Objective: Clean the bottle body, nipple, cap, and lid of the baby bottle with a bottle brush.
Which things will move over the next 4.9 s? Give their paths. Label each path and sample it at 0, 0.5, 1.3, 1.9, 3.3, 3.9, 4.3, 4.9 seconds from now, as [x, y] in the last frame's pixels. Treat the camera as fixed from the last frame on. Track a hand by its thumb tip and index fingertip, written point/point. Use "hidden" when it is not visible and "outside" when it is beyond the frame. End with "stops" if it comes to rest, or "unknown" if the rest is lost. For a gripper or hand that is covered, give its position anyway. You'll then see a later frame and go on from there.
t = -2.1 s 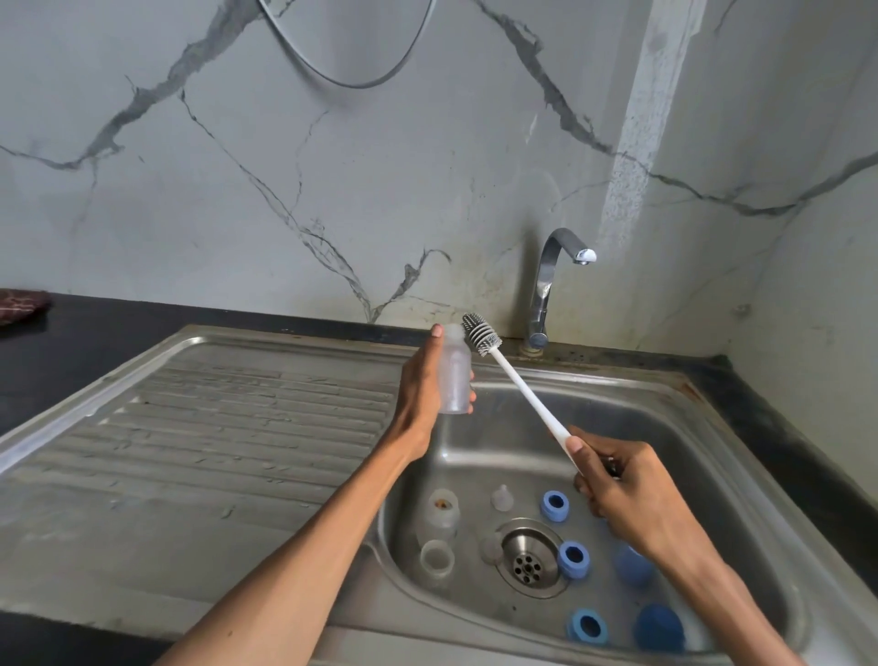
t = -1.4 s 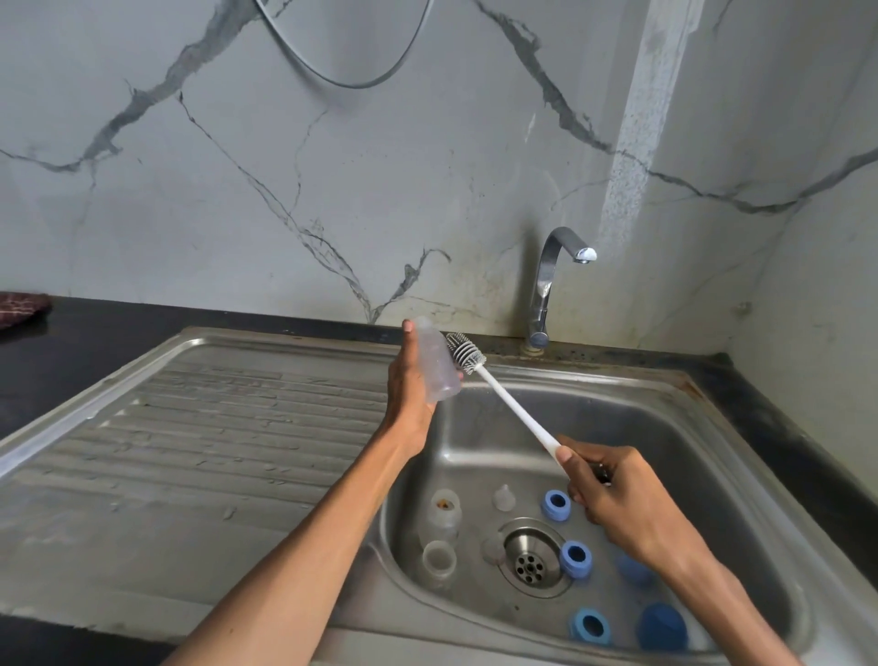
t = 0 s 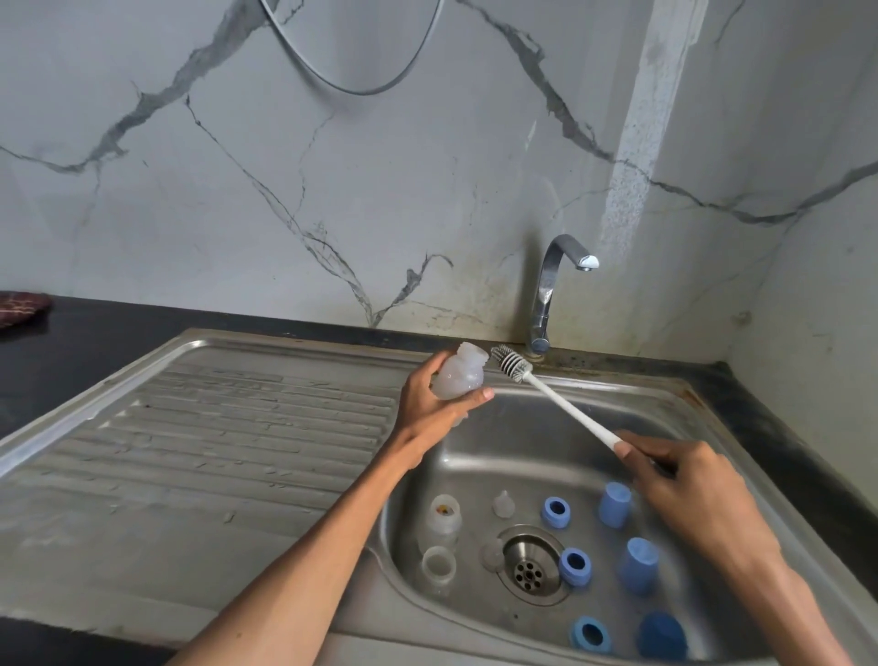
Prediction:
white bottle brush: [604, 434] [575, 434] [577, 430] [566, 436] [584, 462] [606, 470] stops
clear baby bottle body: [460, 373] [485, 394] [459, 377] [450, 363] [451, 373] [470, 438] [456, 471] [459, 477]
left hand: [494, 394]/[471, 364] [506, 409]/[475, 381] [488, 377]/[468, 380] [456, 351]/[462, 365] [479, 377]/[451, 366] [484, 455]/[467, 415] [463, 494]/[456, 445] [464, 502]/[465, 448]
right hand: [617, 445]/[610, 431] [591, 449]/[584, 429] [597, 448]/[586, 431] [586, 452]/[573, 445] [595, 465]/[585, 457] [612, 468]/[606, 469] [615, 469]/[611, 472] [617, 471]/[614, 473]

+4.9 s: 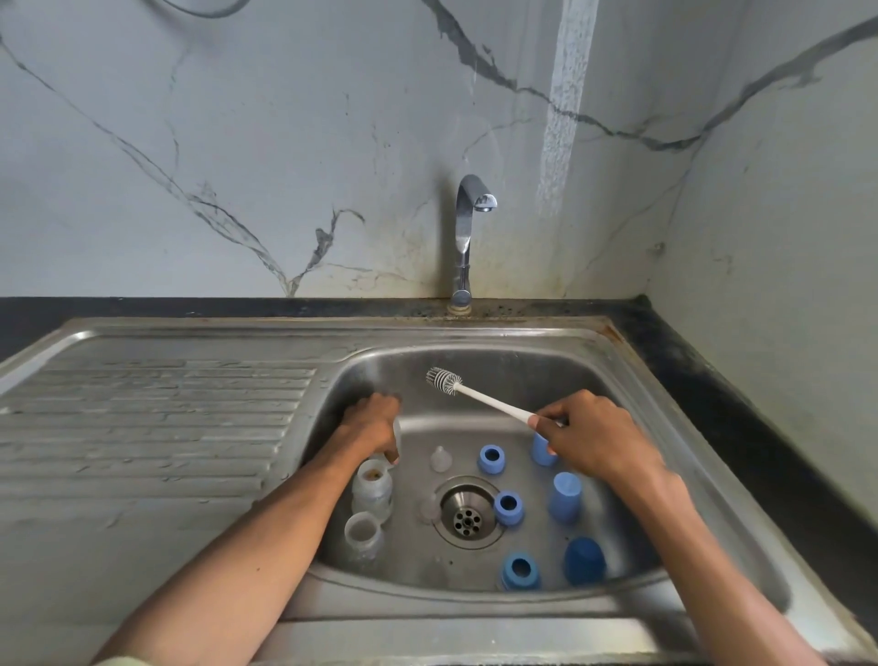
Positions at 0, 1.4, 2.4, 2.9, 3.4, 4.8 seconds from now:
white bottle brush: [525, 416] [523, 406] [557, 397] [560, 395] [529, 404] [527, 411]
clear bottle nipple: [440, 459] [385, 365] [417, 370] [417, 360] [396, 350] [397, 354]
left hand: [395, 464]/[395, 410] [374, 370]/[378, 366] [412, 377]/[412, 363] [408, 365]/[412, 359] [388, 354]/[384, 351] [408, 362]/[403, 357]
right hand: [531, 415]/[531, 417] [529, 421]/[523, 402] [569, 409]/[553, 398] [565, 408]/[561, 382] [537, 403]/[535, 427] [514, 407]/[515, 405]

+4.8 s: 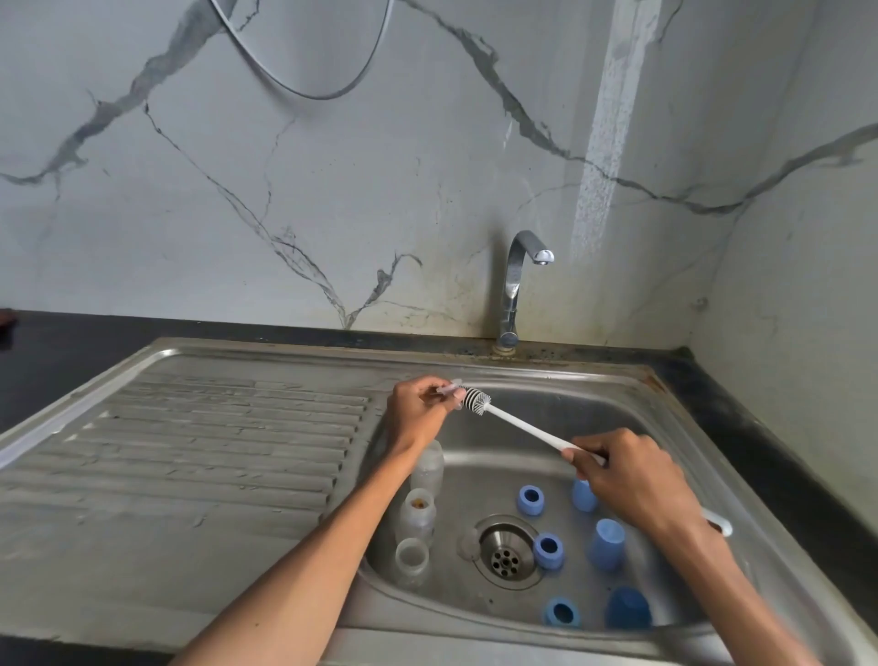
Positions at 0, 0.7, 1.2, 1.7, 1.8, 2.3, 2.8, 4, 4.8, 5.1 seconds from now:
white bottle brush: [576, 452] [573, 443] [577, 457] [579, 458] [581, 458] [575, 455] [573, 450] [596, 445] [600, 448] [602, 450]
clear bottle nipple: [451, 389] [462, 386] [454, 389] [458, 388] [453, 386] [464, 400] [468, 403] [486, 445] hidden hidden
left hand: [461, 397]/[456, 392] [461, 391]/[468, 389] [451, 392]/[449, 386] [445, 391]/[451, 391] [439, 391]/[444, 392] [467, 412]/[460, 423] [468, 411]/[473, 411] [497, 463]/[491, 448] [480, 498]/[492, 485] [521, 500]/[538, 470]
right hand: [564, 447]/[564, 445] [566, 439]/[566, 430] [561, 450]/[564, 439] [562, 450]/[562, 445] [566, 449]/[566, 446] [564, 442]/[563, 442] [564, 436]/[565, 443] [592, 437]/[592, 449] stops

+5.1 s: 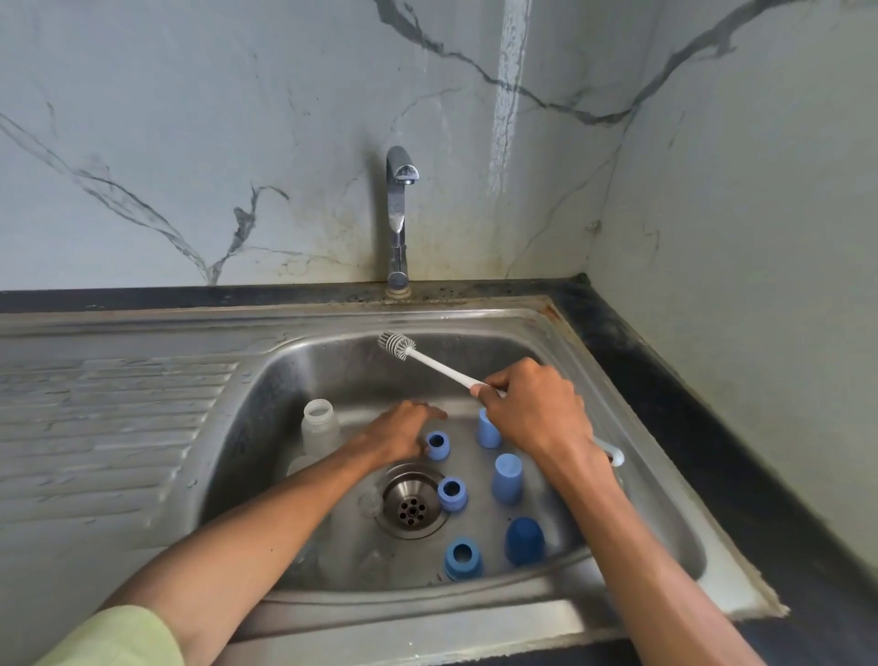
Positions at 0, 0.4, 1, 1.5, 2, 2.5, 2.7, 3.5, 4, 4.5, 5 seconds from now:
white bottle brush: [487, 390] [491, 395] [467, 391] [464, 388] [472, 375] [466, 380] [459, 384] [464, 378] [475, 366] [460, 392] [459, 393]
blue screw ring: [436, 445] [430, 423] [300, 370] [328, 363] [332, 361] [335, 354] [331, 356] [333, 357] [340, 362] [331, 353] [330, 354]
left hand: [424, 447]/[442, 414] [431, 437]/[433, 421] [296, 367]/[304, 356] [324, 364]/[335, 350] [326, 366]/[333, 344] [334, 360]/[340, 337] [326, 361]/[333, 341] [331, 360]/[337, 339] [336, 364]/[345, 350] [330, 360]/[339, 335] [331, 362]/[337, 336]
right hand: [480, 381]/[483, 393] [491, 403]/[490, 395] [467, 407]/[463, 382] [475, 397]/[469, 374] [487, 381]/[477, 355] [480, 387]/[469, 359] [468, 387]/[453, 359] [484, 389]/[460, 358] [497, 379]/[473, 352] [465, 400]/[449, 383] [463, 399]/[448, 402]

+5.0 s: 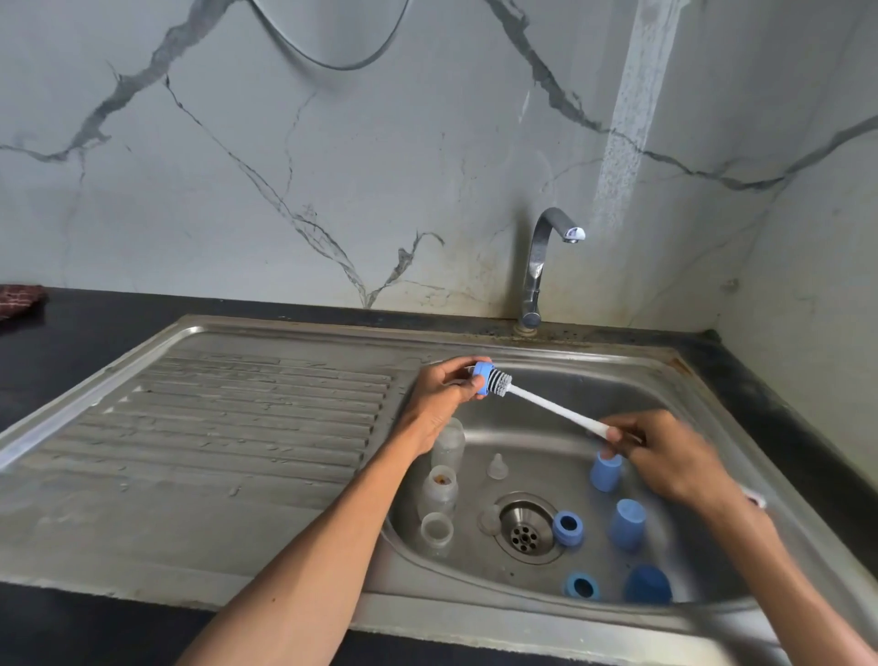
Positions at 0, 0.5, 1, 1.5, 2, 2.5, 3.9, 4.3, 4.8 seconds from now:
white bottle brush: [604, 430] [583, 422] [581, 422] [588, 418] [580, 420] [577, 419] [591, 420] [587, 437] [581, 419]
blue screw ring: [481, 379] [472, 379] [458, 364] [482, 370] [465, 359] [457, 357] [481, 378] [447, 357] [470, 361]
left hand: [482, 386]/[488, 365] [473, 381]/[481, 369] [462, 370]/[465, 354] [486, 377]/[485, 356] [467, 363]/[468, 346] [456, 355]/[461, 347] [485, 380]/[489, 368] [440, 350]/[451, 349] [468, 360]/[479, 353]
right hand: [608, 436]/[591, 436] [590, 433]/[577, 423] [587, 429]/[577, 422] [594, 426]/[584, 413] [590, 428]/[578, 416] [586, 427]/[574, 423] [592, 429]/[585, 401] [583, 440]/[572, 414] [580, 431]/[575, 404]

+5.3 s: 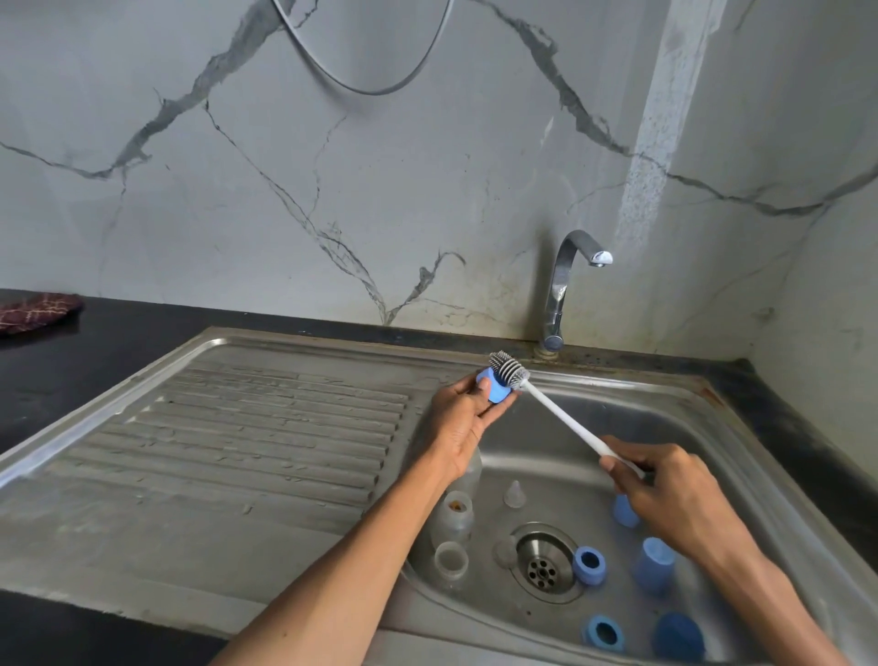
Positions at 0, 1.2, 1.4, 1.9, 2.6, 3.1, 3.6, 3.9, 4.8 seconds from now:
white bottle brush: [605, 450] [590, 458] [593, 451] [604, 450] [621, 449] [652, 452] [672, 458] [672, 458] [679, 458]
blue screw ring: [492, 384] [464, 380] [488, 390] [490, 384] [497, 400] [562, 449] [582, 500] [581, 506] [583, 515]
left hand: [491, 386]/[501, 374] [463, 384]/[471, 375] [485, 389]/[496, 379] [489, 387]/[491, 376] [505, 407]/[486, 375] [561, 466]/[563, 448] [578, 515]/[576, 494] [574, 517]/[575, 488] [634, 499]/[639, 489]
right hand: [605, 463]/[601, 436] [592, 470]/[584, 444] [597, 465]/[592, 437] [606, 462]/[600, 436] [628, 458]/[621, 439] [650, 455]/[643, 437] [668, 457]/[655, 449] [670, 458]/[657, 451] [682, 461]/[666, 454]

